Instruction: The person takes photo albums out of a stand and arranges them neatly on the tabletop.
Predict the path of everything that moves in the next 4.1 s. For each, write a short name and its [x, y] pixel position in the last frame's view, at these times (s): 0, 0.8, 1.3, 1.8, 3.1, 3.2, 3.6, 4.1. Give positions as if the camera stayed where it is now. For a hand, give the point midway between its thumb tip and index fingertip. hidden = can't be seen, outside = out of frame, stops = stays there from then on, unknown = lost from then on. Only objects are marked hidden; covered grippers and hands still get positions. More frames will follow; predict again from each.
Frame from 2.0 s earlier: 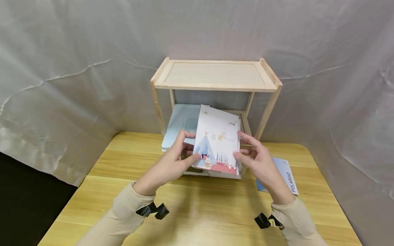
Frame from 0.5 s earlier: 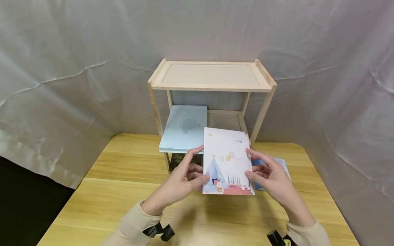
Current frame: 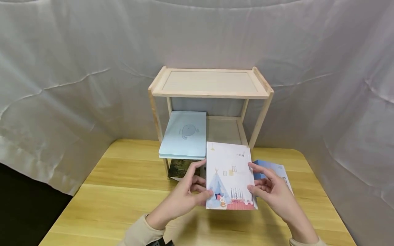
white photo album with tent illustration: [230, 175] [234, 187] [238, 196] [243, 205] [255, 217] [256, 218] [259, 215] [259, 216]
left hand: [212, 176] [216, 187] [221, 195] [226, 203] [240, 214] [241, 215] [244, 213] [245, 213]
right hand: [250, 175] [253, 187] [256, 196] [261, 205] [271, 217] stops

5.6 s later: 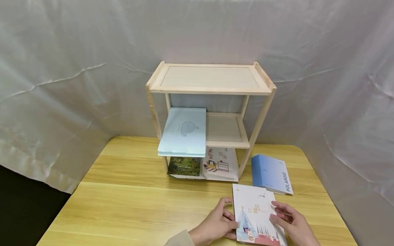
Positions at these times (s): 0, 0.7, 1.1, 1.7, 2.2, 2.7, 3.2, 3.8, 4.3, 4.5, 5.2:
left hand: [238, 213] [232, 210] [227, 206] [219, 203] [209, 199] [199, 191] [186, 184] [175, 179] [167, 172] [164, 169] [154, 150]
right hand: [271, 207] [266, 203] [262, 200] [257, 198] [254, 196] [249, 192] [246, 187] [242, 186] [235, 182] [232, 179] [224, 161]

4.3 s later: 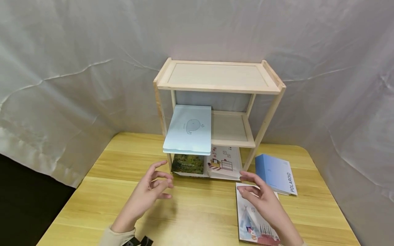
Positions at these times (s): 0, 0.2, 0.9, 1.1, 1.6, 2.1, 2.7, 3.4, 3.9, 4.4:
left hand: [171, 170] [169, 167] [159, 148] [159, 146] [164, 143] [166, 144] [167, 144] [168, 147] [170, 150] [171, 144]
right hand: [240, 181] [237, 179] [230, 160] [227, 156] [220, 146] [213, 139] [212, 138] [212, 141] [215, 145] [216, 135]

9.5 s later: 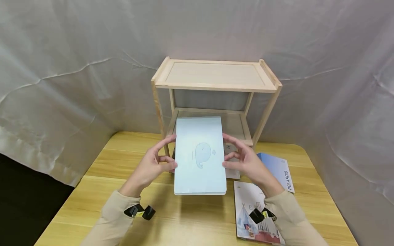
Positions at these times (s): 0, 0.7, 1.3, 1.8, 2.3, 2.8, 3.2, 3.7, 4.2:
light blue photo album with whale drawing: [199, 154] [200, 164] [199, 168] [199, 168] [200, 174] [201, 180] [202, 183] [202, 189] [202, 195]
left hand: [178, 150] [179, 160] [179, 164] [179, 164] [180, 169] [181, 176] [183, 178] [184, 182] [184, 185]
right hand: [223, 149] [225, 160] [224, 164] [224, 166] [224, 170] [224, 177] [224, 178] [223, 182] [223, 187]

